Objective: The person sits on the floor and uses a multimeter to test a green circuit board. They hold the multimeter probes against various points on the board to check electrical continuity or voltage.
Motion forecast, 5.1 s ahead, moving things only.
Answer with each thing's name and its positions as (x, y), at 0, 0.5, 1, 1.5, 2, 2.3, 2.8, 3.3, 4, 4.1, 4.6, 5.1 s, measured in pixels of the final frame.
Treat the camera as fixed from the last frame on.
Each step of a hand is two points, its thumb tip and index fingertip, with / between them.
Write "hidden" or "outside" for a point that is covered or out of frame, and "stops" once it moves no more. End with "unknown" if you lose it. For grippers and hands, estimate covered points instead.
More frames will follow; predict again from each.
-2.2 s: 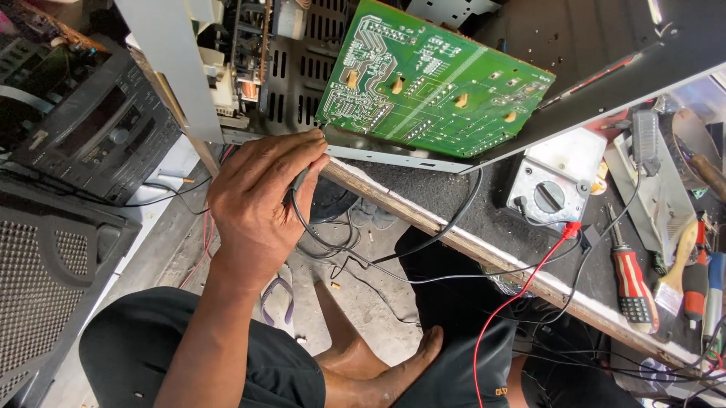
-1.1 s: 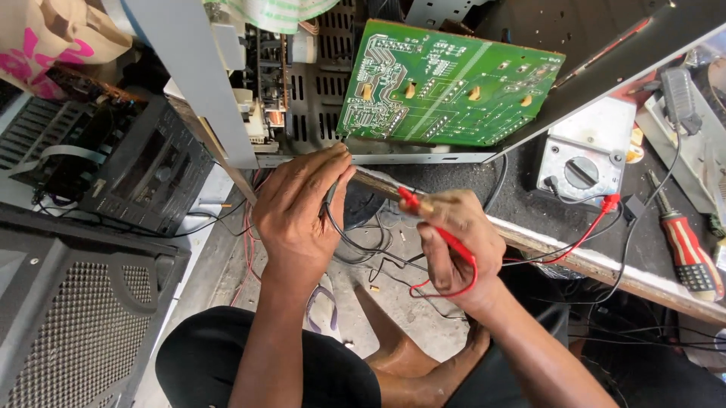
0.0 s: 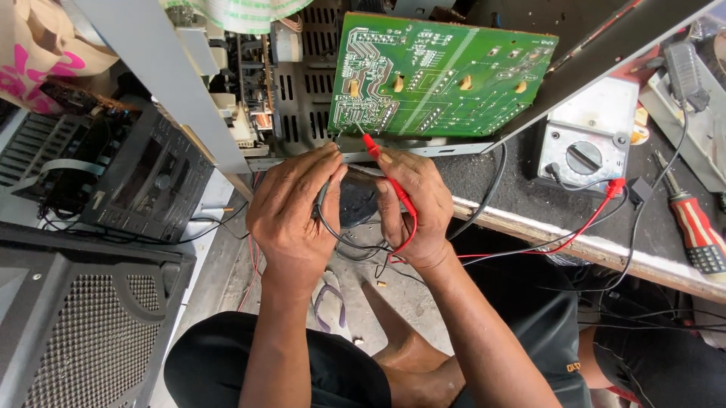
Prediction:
left hand: (342, 167)/(339, 157) (342, 167)/(341, 159) (344, 168)/(343, 161) (343, 168)/(340, 159) (347, 165)/(345, 156) (343, 165)/(342, 155) (341, 169)/(339, 154) (345, 169)/(342, 158) (341, 170)/(336, 156) (341, 169)/(335, 155) (330, 169)/(323, 156) (334, 170)/(330, 159)
right hand: (382, 184)/(381, 163) (379, 180)/(376, 158) (373, 178)/(370, 156) (383, 179)/(376, 160) (385, 176)/(376, 157) (384, 182)/(377, 162) (383, 176)/(381, 160) (376, 166)/(382, 160) (375, 162)/(380, 160) (375, 164)/(380, 160) stops

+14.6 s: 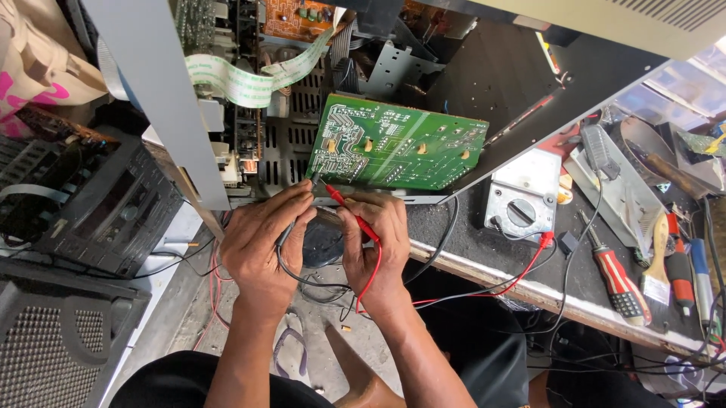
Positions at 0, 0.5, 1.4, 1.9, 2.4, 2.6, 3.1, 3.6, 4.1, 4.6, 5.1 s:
red multimeter probe: (351, 211) (355, 212) (356, 209) (357, 210) (355, 208) (354, 209) (357, 209) (356, 210) (353, 210) (371, 230) (458, 334)
black multimeter probe: (296, 216) (298, 213) (296, 215) (296, 214) (295, 213) (294, 213) (295, 214) (296, 215) (294, 217) (299, 231) (439, 338)
left hand: (317, 207)/(316, 198) (313, 207)/(309, 198) (317, 204)/(315, 197) (314, 205)/(315, 194) (315, 204)/(313, 196) (315, 205)/(313, 197) (314, 204)/(312, 196) (314, 206)/(311, 198) (313, 205)/(311, 196) (317, 227)/(311, 216) (443, 335)/(466, 338)
right hand: (339, 211)/(346, 207) (348, 214)/(352, 207) (346, 209)/(351, 205) (348, 207)/(351, 203) (345, 207)/(348, 203) (344, 208)/(348, 203) (346, 207)/(351, 205) (342, 208)/(349, 206) (341, 209)/(346, 204) (369, 233)/(364, 226) (452, 345)/(446, 314)

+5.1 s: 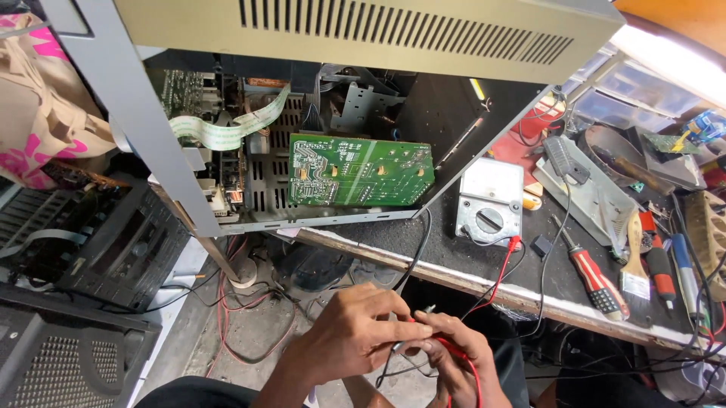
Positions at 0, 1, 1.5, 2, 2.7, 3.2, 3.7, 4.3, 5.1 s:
red multimeter probe: (431, 334) (415, 382) (407, 379) (403, 389) stops
black multimeter probe: (406, 334) (401, 358) (395, 367) (396, 384) stops
left hand: (411, 332)/(428, 332) (376, 361)/(386, 356) (360, 373)/(368, 369) (355, 378)/(360, 369) (372, 382)/(372, 376) (370, 382)/(370, 378) (368, 390)/(368, 384) (369, 390)/(369, 382) (360, 400)/(369, 387)
right hand: (426, 345)/(420, 316) (388, 384)/(397, 371) (409, 376)/(392, 358) (415, 384)/(389, 382) (407, 394)/(391, 384) (408, 393)/(392, 384) (415, 386)/(393, 381) stops

